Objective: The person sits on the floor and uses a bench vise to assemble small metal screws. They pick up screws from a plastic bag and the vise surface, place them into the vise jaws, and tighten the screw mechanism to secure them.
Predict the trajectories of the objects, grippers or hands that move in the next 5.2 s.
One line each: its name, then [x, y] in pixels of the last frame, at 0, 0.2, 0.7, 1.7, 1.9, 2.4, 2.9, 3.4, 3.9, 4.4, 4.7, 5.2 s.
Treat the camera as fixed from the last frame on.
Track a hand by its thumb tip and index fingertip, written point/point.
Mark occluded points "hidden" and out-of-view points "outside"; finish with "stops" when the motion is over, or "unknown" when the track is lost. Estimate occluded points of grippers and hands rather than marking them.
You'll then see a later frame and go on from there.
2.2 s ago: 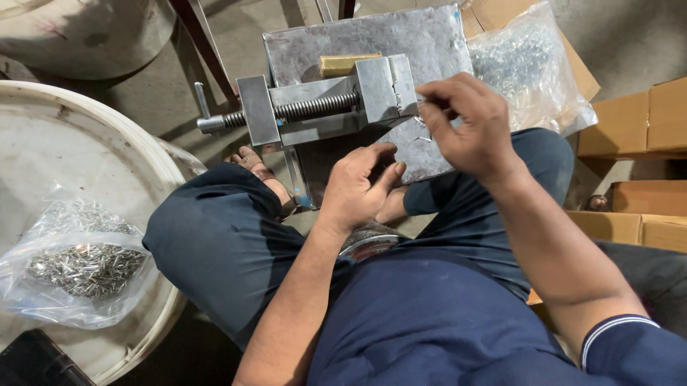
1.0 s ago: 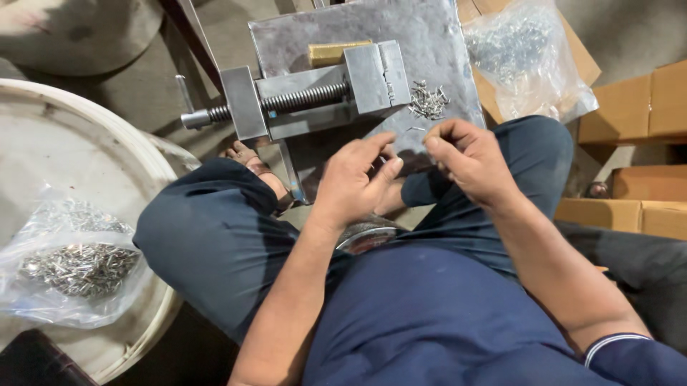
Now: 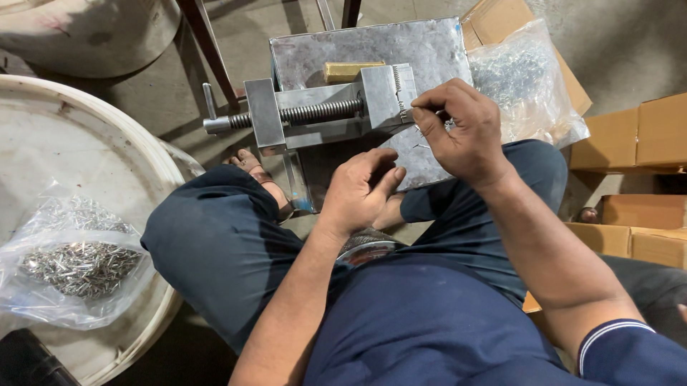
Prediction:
small silver screw: [420, 146] [420, 146] [423, 147] [404, 165] [408, 160] [410, 116] [405, 115] hidden hidden hidden hidden hidden
small silver screw: hidden hidden hidden hidden hidden hidden hidden hidden [416, 134] [428, 152] [423, 155] [423, 135]
left hand: [400, 172]/[394, 156] [401, 173]/[394, 156] [401, 176]/[395, 160] [398, 170]/[394, 170] [397, 170]/[395, 165] [403, 174]/[396, 158] [403, 174]/[396, 159] [401, 176]/[395, 161] [405, 174]/[397, 162] [405, 178]/[398, 170] [403, 181]/[397, 170] [408, 174]/[402, 163]
right hand: [415, 109]/[418, 104] [412, 110]/[414, 106] [434, 147]/[434, 139] [412, 164]/[410, 163] [413, 159]/[417, 156] [417, 117]/[422, 112] [414, 119]/[415, 110] [422, 137]/[422, 110] [423, 165]/[421, 130] [433, 162]/[430, 148] [432, 158]/[426, 143] [433, 147]/[426, 139]

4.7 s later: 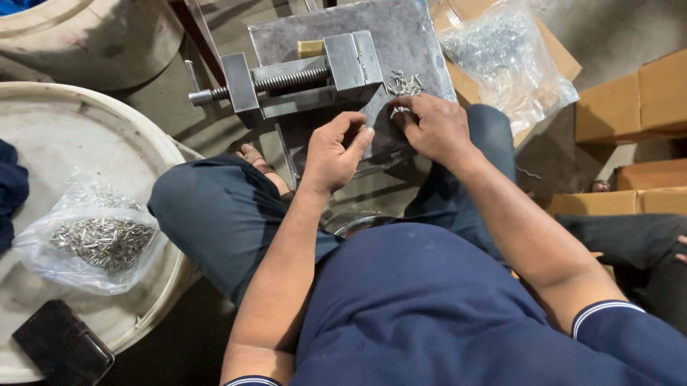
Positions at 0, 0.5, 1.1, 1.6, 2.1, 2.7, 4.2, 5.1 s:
small silver screw: [393, 110] [393, 94] [384, 110] [390, 60] [370, 45] hidden hidden hidden
small silver screw: hidden hidden hidden hidden hidden hidden [404, 105] [392, 77]
left hand: [371, 132]/[365, 123] [376, 126]/[370, 117] [387, 119]/[381, 120] [376, 113]/[373, 106] stops
right hand: [401, 113]/[394, 99] [403, 104]/[396, 98] [391, 108]/[387, 105] [394, 59]/[398, 53] [376, 43]/[378, 37] [400, 53]/[394, 38] [412, 109]/[409, 102] [393, 81]/[397, 74]

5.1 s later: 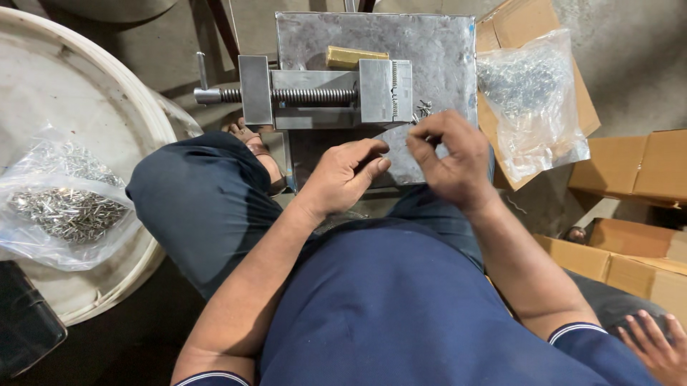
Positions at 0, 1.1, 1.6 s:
right hand: [409, 138]/[415, 133] [435, 135]/[437, 128] [411, 153]/[413, 148]

